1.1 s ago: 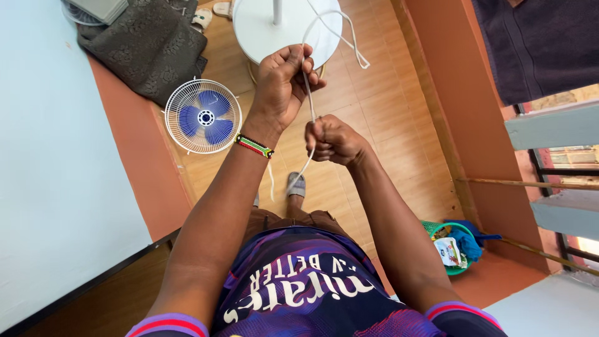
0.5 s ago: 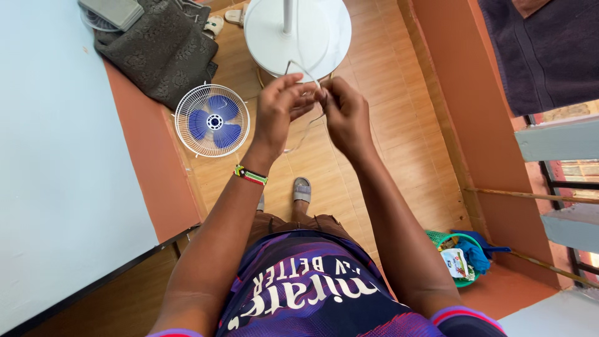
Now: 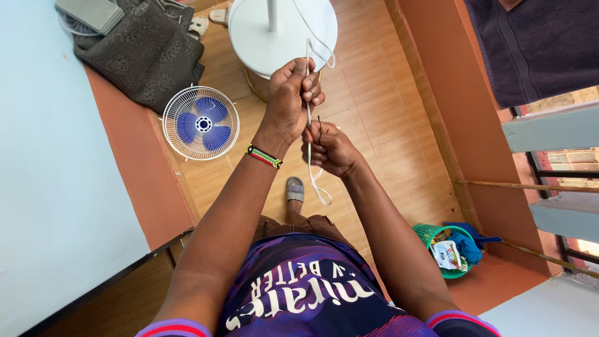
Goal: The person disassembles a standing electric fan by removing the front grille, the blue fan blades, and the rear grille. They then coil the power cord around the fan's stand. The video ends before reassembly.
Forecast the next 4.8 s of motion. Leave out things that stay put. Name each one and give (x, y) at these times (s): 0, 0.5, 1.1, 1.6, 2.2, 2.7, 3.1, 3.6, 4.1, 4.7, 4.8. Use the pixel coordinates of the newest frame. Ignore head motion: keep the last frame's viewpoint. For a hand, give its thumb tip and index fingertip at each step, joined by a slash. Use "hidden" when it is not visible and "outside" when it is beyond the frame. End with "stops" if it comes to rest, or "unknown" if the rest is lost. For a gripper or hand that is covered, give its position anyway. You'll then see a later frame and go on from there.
white power cord: (309, 110) (319, 80) (314, 86) (305, 106) (308, 104) (306, 121) (281, 127) (265, 108) stops
black twist tie: (319, 127) hidden hidden (317, 115) hidden hidden hidden (121, 183) outside outside outside
left hand: (302, 56)/(312, 67) (297, 85)/(306, 88) (287, 26)/(299, 36) (309, 36)/(319, 39) (306, 74)/(309, 72) (300, 101)/(300, 89) (255, 110)/(258, 112) (33, 217)/(59, 225) outside outside outside
right hand: (307, 130)/(311, 138) (320, 82)/(317, 82) (329, 103)/(330, 109) (306, 124)/(313, 126) (315, 99)/(308, 101) (307, 98)/(300, 90) (267, 120)/(261, 112) (110, 186)/(111, 191) outside outside outside

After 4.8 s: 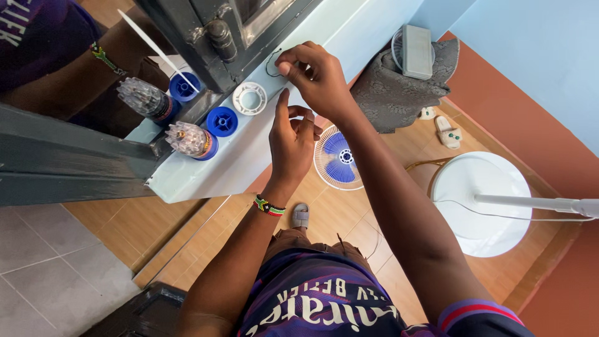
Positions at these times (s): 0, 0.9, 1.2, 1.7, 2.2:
white fan stand with motor: (543, 204) (543, 204) (543, 204) outside (569, 246)
left hand: (313, 113)/(289, 88) outside outside outside outside
right hand: (281, 68)/(281, 64) outside outside outside outside

